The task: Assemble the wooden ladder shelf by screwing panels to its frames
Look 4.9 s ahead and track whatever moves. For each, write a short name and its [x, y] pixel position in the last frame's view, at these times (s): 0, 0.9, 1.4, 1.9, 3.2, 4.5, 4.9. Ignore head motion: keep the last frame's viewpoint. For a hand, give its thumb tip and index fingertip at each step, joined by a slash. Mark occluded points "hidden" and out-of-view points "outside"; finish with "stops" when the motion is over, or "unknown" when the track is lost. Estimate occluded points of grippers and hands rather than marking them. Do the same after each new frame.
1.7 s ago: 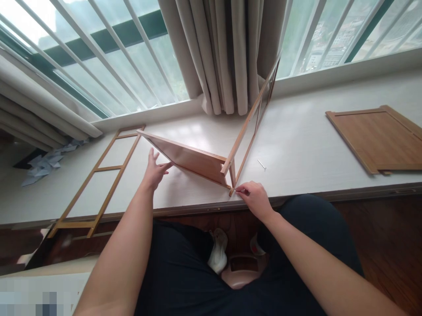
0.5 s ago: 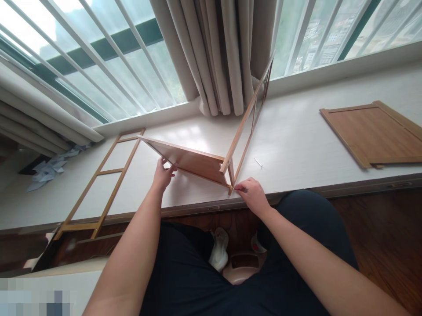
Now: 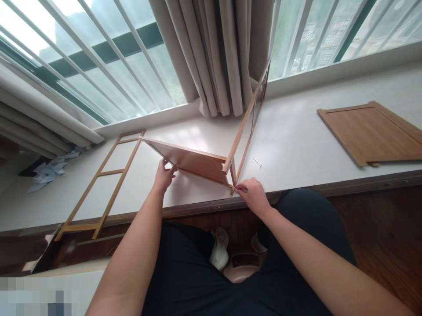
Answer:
wooden shelf panel: [191, 162] [188, 167] [188, 170] [188, 170] [189, 176] [186, 172] [184, 171]
wooden ladder side frame: [249, 124] [249, 124] [249, 124] [249, 124] [249, 141] [248, 137] [249, 136]
left hand: [179, 164]/[170, 156] [173, 169]/[163, 159] [220, 207]/[220, 207] [234, 206]/[233, 210] [236, 215]/[232, 206] [231, 211]/[228, 205] [230, 211]/[227, 205]
right hand: [237, 189]/[237, 191] [235, 197]/[234, 199] [235, 198]/[234, 200] [237, 202]/[235, 204] [236, 210]/[232, 204] [233, 205]/[231, 195] [235, 206]/[234, 196]

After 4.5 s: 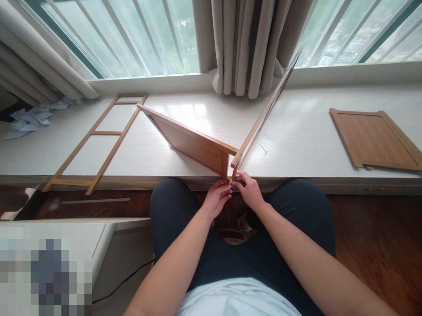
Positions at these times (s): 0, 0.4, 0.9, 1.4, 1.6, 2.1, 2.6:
small metal hex key: [264, 148] [264, 148] [264, 148] [260, 151] [260, 152] [244, 181] [238, 183]
right hand: [234, 182]/[232, 173] [235, 183]/[236, 174] [264, 154]/[266, 145] [264, 151]/[262, 152] [263, 152]/[262, 153] [248, 181]/[247, 181] [241, 185]/[240, 187]

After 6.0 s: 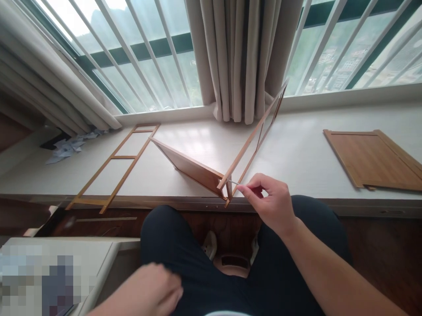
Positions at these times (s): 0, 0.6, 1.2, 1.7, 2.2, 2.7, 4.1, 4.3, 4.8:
wooden shelf panel: [191, 169] [183, 161] stops

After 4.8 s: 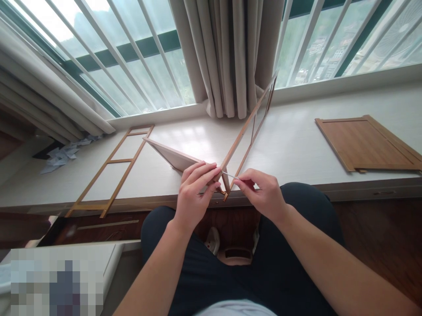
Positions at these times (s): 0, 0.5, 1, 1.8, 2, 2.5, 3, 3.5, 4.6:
small metal hex key: [231, 176] [231, 177] [233, 175] [234, 177] [233, 177] [237, 173] [239, 199] [239, 202] [235, 208]
wooden shelf panel: [175, 157] [174, 158] [175, 157] [175, 157] [175, 157] [176, 157] [188, 164] stops
left hand: [219, 182]/[221, 169] [218, 182]/[222, 169] [219, 181]/[221, 169] [219, 182]/[221, 169] [218, 182]/[221, 169] [219, 183]/[221, 168] [207, 194]/[209, 198] [221, 195]/[227, 197] [227, 194]/[227, 197]
right hand: [236, 182]/[237, 186] [236, 178]/[240, 185] [237, 180]/[236, 181] [237, 181]/[233, 181] [236, 179]/[235, 182] [243, 176]/[240, 177] [243, 201]/[245, 206] [243, 204]/[245, 209] [239, 206]/[241, 211]

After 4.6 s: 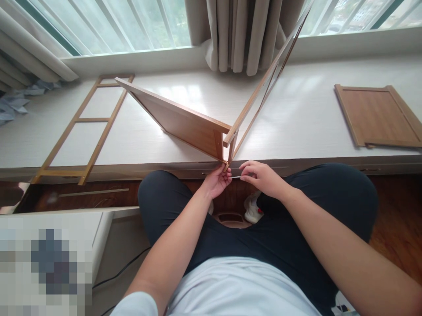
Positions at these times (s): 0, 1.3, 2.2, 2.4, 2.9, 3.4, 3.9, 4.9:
small metal hex key: [236, 177] [240, 169] [240, 171] stops
wooden ladder side frame: [263, 88] [263, 95] [265, 97] stops

